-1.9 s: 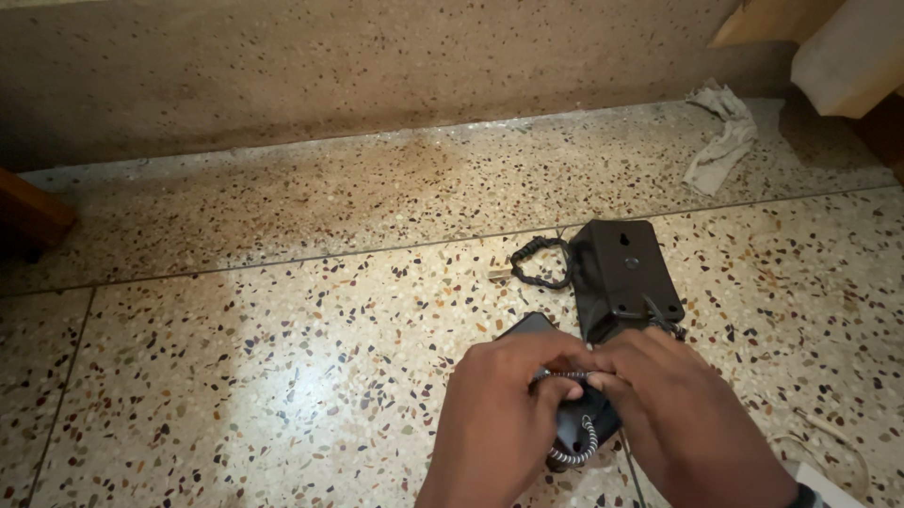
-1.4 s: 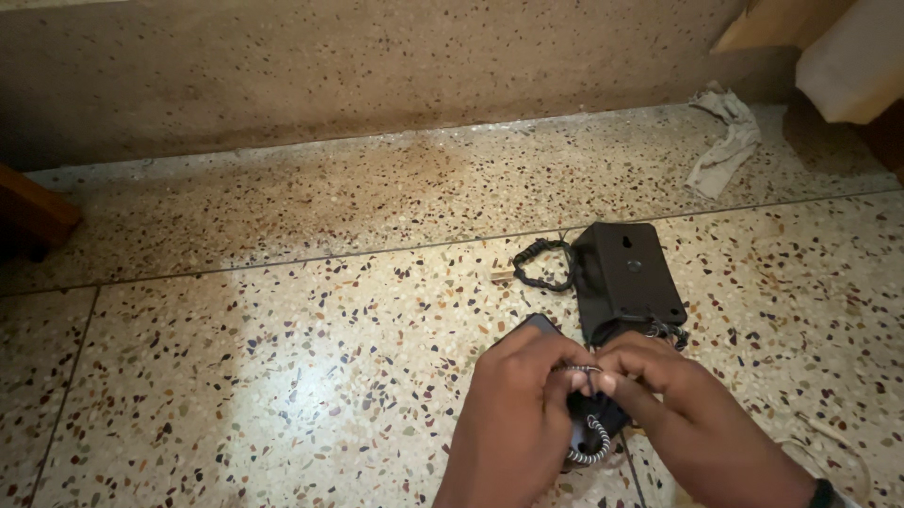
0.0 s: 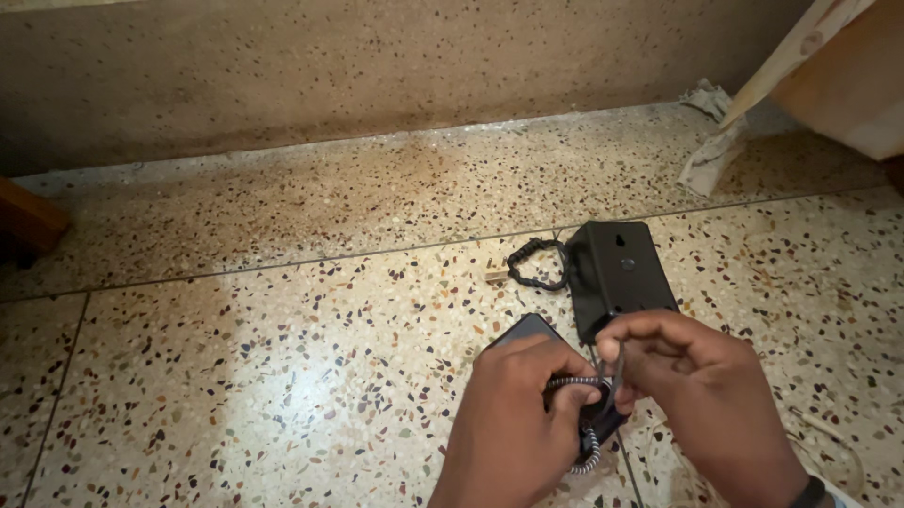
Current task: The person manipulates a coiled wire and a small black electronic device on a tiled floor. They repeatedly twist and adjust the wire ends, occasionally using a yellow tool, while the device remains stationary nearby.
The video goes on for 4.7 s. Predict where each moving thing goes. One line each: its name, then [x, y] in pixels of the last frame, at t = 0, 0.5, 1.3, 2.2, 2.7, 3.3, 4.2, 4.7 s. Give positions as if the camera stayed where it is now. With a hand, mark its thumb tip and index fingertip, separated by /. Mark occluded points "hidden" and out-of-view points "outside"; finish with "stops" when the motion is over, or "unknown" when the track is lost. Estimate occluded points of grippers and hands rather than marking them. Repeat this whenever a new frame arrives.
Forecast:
coiled grey wire with yellow plug: [593, 384] [600, 385] [581, 387] [600, 380] [589, 384] [603, 384] [629, 426] [630, 423]
left hand: [584, 390]/[580, 385] [581, 383]/[592, 372] [556, 379]/[572, 367] [576, 376]/[588, 368] [582, 365]/[585, 375] [590, 354]/[593, 368] [601, 407]/[608, 405] [611, 395]/[616, 403]
right hand: [609, 350]/[605, 338] [620, 351]/[613, 361] [598, 412]/[597, 378] [741, 283]/[732, 291] [606, 414]/[604, 362] [635, 400]/[619, 364] [666, 431]/[636, 393] [643, 427]/[639, 396]

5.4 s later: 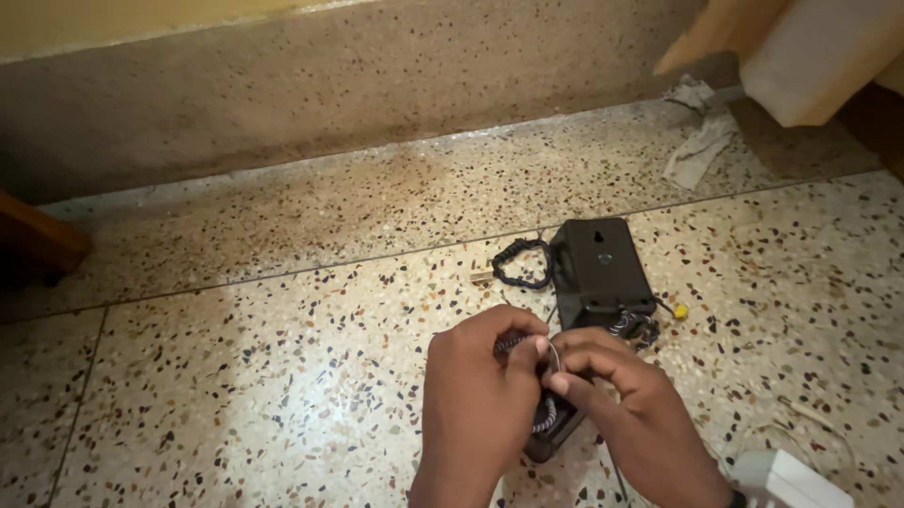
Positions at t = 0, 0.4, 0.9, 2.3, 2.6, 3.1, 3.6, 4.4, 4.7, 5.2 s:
coiled grey wire with yellow plug: [551, 364] [541, 365] [531, 370] [548, 374] [550, 374] [547, 373] [533, 352] [530, 350] [531, 347] [536, 354]
left hand: [531, 340]/[537, 328] [526, 348]/[530, 349] [513, 349]/[514, 344] [530, 369]/[531, 373] [522, 358]/[532, 360] [524, 358]/[551, 348] [510, 335]/[524, 326] [507, 335]/[512, 325] [508, 330]/[525, 329] [513, 335]/[534, 330]
right hand: [558, 385]/[557, 380] [551, 389]/[537, 374] [539, 392]/[536, 372] [571, 338]/[569, 328] [570, 338]/[564, 333] [579, 341]/[565, 331] [538, 361]/[541, 351] [673, 311]/[673, 279] [546, 371]/[554, 312] [546, 366]/[552, 330]

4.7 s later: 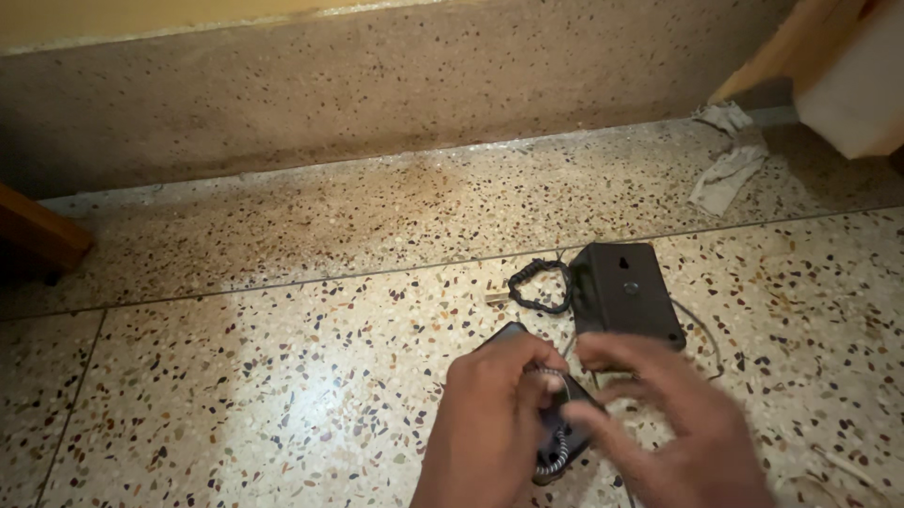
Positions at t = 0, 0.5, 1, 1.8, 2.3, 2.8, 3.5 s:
coiled grey wire with yellow plug: [562, 388] [565, 393] [557, 395] [568, 406] [582, 412] [584, 418] [555, 391]
left hand: [536, 367]/[556, 368] [542, 374]/[565, 368] [529, 380]/[549, 387] [548, 379]/[554, 390] [562, 412]/[570, 407] [565, 402]/[588, 385] [523, 355]/[525, 343]
right hand: [576, 413]/[585, 347] [573, 404]/[579, 364] [573, 418]/[575, 383] [584, 396]/[587, 382] [611, 371]/[605, 369] [602, 391]/[597, 383] [682, 346]/[656, 346]

